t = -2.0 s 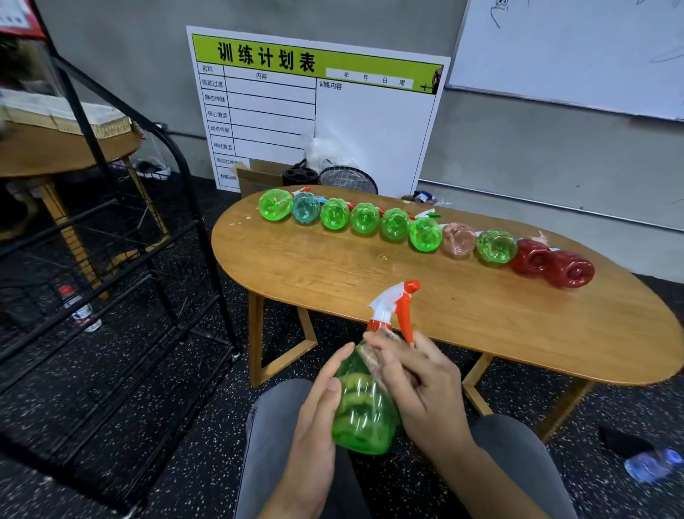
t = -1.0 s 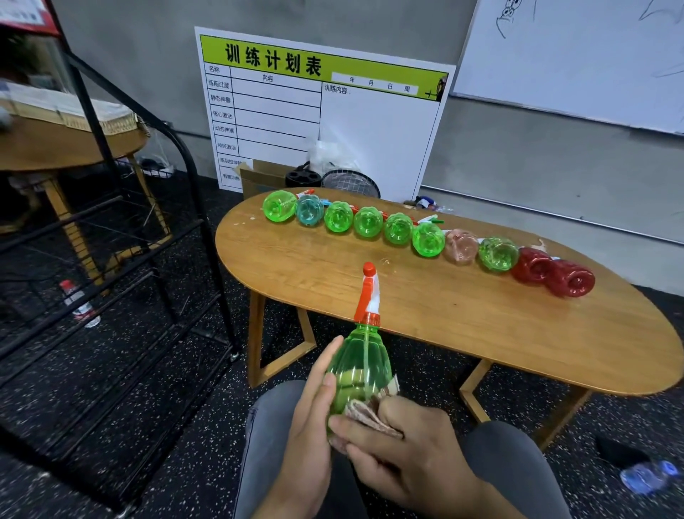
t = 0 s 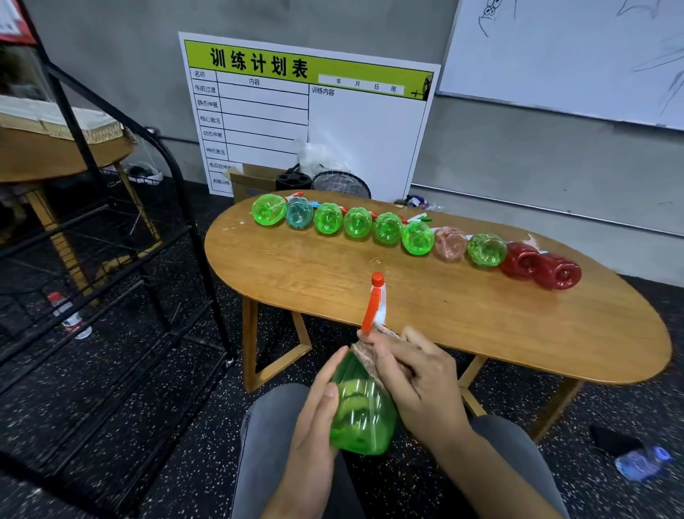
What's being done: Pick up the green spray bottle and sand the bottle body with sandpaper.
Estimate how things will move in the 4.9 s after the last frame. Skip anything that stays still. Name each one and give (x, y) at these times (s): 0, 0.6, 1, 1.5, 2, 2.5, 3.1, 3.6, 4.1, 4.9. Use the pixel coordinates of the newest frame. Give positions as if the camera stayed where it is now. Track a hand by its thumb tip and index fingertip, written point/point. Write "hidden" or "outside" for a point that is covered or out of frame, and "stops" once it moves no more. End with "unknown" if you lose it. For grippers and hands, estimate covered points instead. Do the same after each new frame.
green spray bottle with red and white trigger: (363, 394) (364, 395) (364, 385) (355, 381) (359, 390) (358, 393) (357, 386) (365, 391) (361, 394) (359, 385)
folded brown sandpaper: (372, 357) (376, 360) (399, 362) (370, 378) (377, 362) (382, 370) (388, 321) (393, 298) (350, 318) (405, 307)
left hand: (343, 388)/(354, 352) (346, 389)/(353, 353) (376, 402)/(349, 345) (344, 382)/(346, 348) (344, 384)/(348, 349) (385, 423)/(348, 357) (380, 428)/(347, 357) (384, 440)/(356, 363) (389, 434)/(358, 360) (383, 433)/(351, 356)
right hand: (384, 340)/(368, 324) (386, 353)/(370, 333) (407, 329)/(392, 309) (364, 382)/(346, 361) (380, 358)/(366, 333) (373, 375)/(368, 342) (377, 333)/(371, 304) (376, 301)/(377, 277) (343, 327)/(341, 305) (390, 312)/(393, 289)

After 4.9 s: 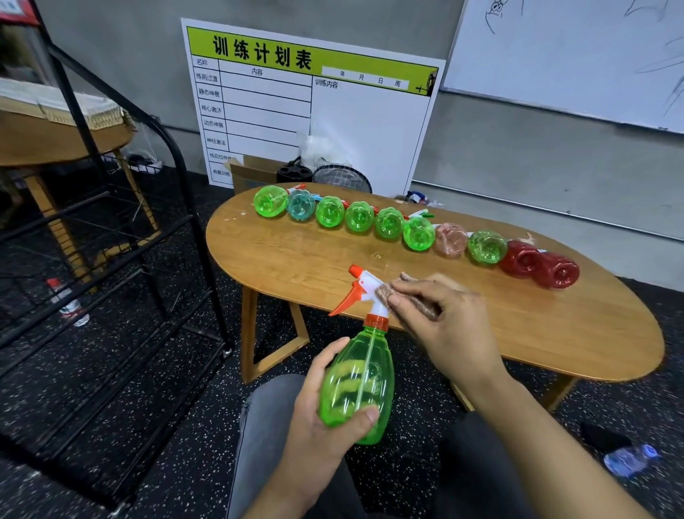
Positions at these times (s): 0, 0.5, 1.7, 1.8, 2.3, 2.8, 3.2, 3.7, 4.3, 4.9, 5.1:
green spray bottle with red and white trigger: (361, 375) (367, 380) (365, 377) (369, 382) (357, 372) (351, 357) (353, 357) (351, 359) (354, 358) (346, 363) (343, 360)
folded brown sandpaper: (408, 300) (411, 280) (428, 286) (413, 280) (379, 296) (396, 377) (398, 386) (397, 388) (395, 387) (389, 320) (374, 310)
left hand: (385, 421)/(354, 346) (391, 424)/(360, 347) (384, 426)/(358, 350) (387, 432)/(362, 355) (377, 418)/(350, 346) (354, 386)/(336, 330) (350, 375)/(337, 331) (325, 354)/(331, 333) (370, 381)/(339, 336) (357, 382)/(332, 331) (348, 380)/(328, 330)
right hand: (394, 304)/(396, 282) (398, 256)/(397, 237) (408, 287)/(407, 271) (394, 281)/(397, 256) (364, 296)/(361, 274) (395, 355)/(392, 336) (398, 360)/(395, 341) (396, 361)/(391, 340) (397, 361)/(389, 340) (377, 327)/(378, 298) (359, 310)/(358, 286)

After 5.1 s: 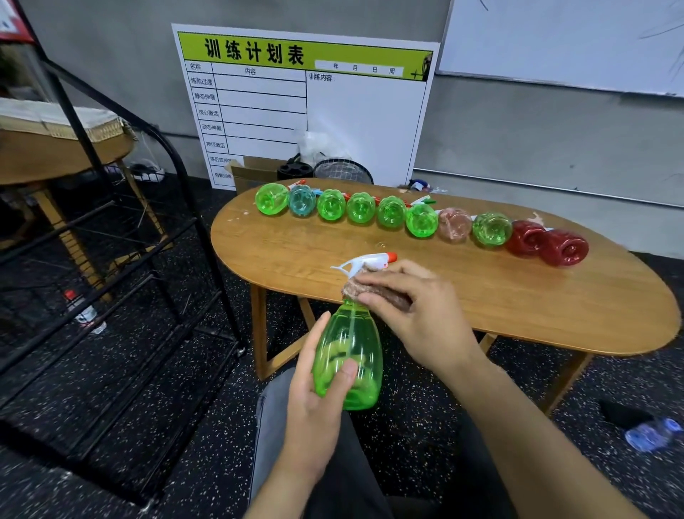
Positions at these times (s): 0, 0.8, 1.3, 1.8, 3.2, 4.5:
green spray bottle with red and white trigger: (349, 346) (353, 347) (344, 344) (350, 346) (351, 347) (376, 361)
folded brown sandpaper: (377, 295) (394, 268) (369, 292) (394, 266) (428, 277) (425, 351)
left hand: (356, 365)/(333, 318) (355, 367)/(339, 317) (347, 355)/(327, 315) (353, 364)/(335, 316) (349, 367)/(336, 318) (409, 405)/(366, 327)
right hand: (362, 296)/(359, 273) (375, 267)/(377, 243) (350, 293)/(348, 274) (375, 263)/(378, 242) (411, 264)/(413, 243) (411, 328)/(407, 310)

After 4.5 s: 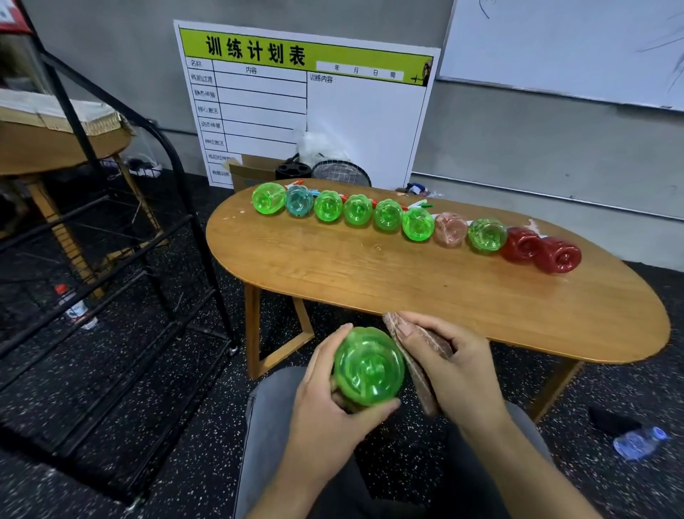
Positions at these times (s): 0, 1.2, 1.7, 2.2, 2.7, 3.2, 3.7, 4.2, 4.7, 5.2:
green spray bottle with red and white trigger: (368, 365) (330, 351) (322, 344) (318, 345) (314, 345) (284, 258) (246, 214) (234, 207) (233, 200) (233, 199)
folded brown sandpaper: (417, 356) (375, 337) (365, 363) (340, 358) (352, 344) (349, 288) (290, 238) (265, 227) (265, 223) (291, 219)
left hand: (400, 410)/(359, 331) (364, 381)/(316, 313) (348, 374)/(303, 310) (344, 372)/(301, 312) (345, 369)/(299, 308) (317, 296)/(293, 250) (273, 243)/(226, 205) (252, 231)/(223, 196) (250, 225)/(214, 192) (263, 220)/(231, 193)
right hand: (403, 333)/(400, 315) (357, 337)/(357, 316) (350, 365)/(348, 347) (328, 363)/(326, 343) (337, 348)/(337, 328) (333, 266)/(331, 254) (279, 220)/(277, 212) (256, 214)/(256, 208) (257, 209)/(258, 206) (283, 205)/(282, 200)

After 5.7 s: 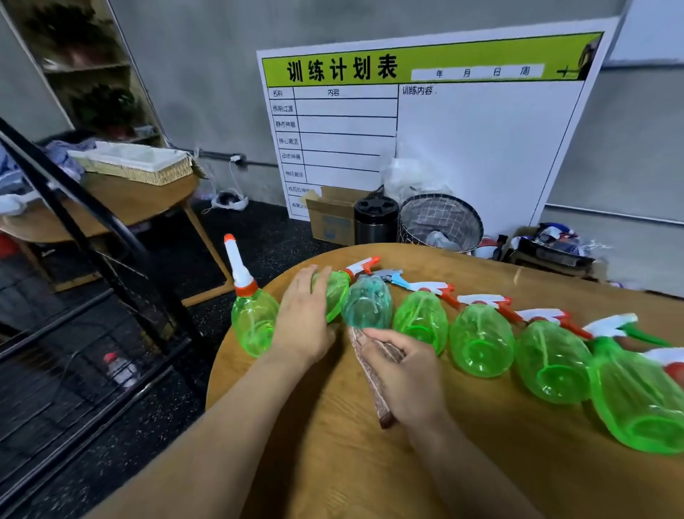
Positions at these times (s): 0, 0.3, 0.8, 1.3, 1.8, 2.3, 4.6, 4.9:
green spray bottle with red and white trigger: (332, 292) (331, 292) (337, 241) hidden hidden hidden hidden hidden
folded brown sandpaper: (374, 372) (381, 373) (409, 362) hidden hidden hidden hidden hidden
left hand: (335, 323)/(324, 258) (328, 322)/(328, 261) (349, 276)/(316, 210) unknown
right hand: (362, 342)/(362, 332) (369, 344)/(369, 334) (392, 322)/(392, 313) unknown

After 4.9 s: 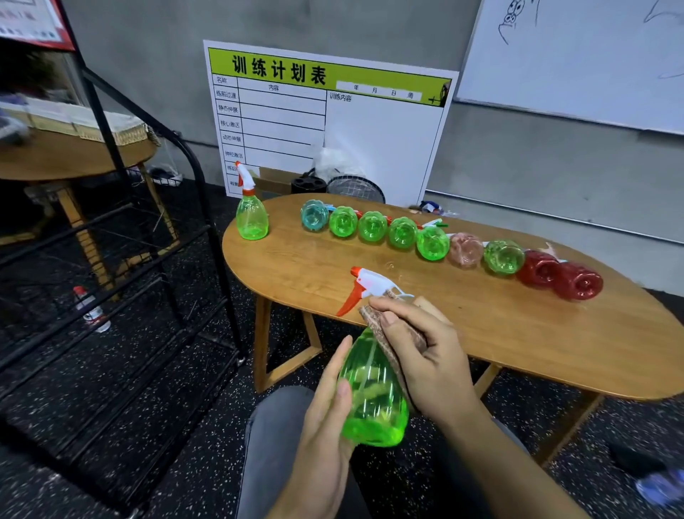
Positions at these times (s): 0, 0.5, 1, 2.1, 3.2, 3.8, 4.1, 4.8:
green spray bottle with red and white trigger: (373, 380) (361, 366) (359, 366) (364, 379) (369, 366) (370, 363) (366, 365) (364, 365)
folded brown sandpaper: (390, 342) (364, 383) (363, 417) (382, 365) (378, 345) (378, 368) (382, 346) (388, 350)
left hand: (364, 384)/(356, 339) (339, 373)/(350, 338) (337, 378)/(349, 340) (354, 372)/(356, 338) (352, 365)/(360, 329) (346, 360)/(360, 330) (344, 365)/(354, 329) (388, 385)/(358, 328)
right hand: (387, 315)/(371, 300) (357, 400)/(341, 379) (351, 436)/(331, 412) (384, 331)/(369, 315) (377, 349)/(363, 325) (369, 377)/(352, 354) (377, 349)/(362, 325) (388, 319)/(375, 300)

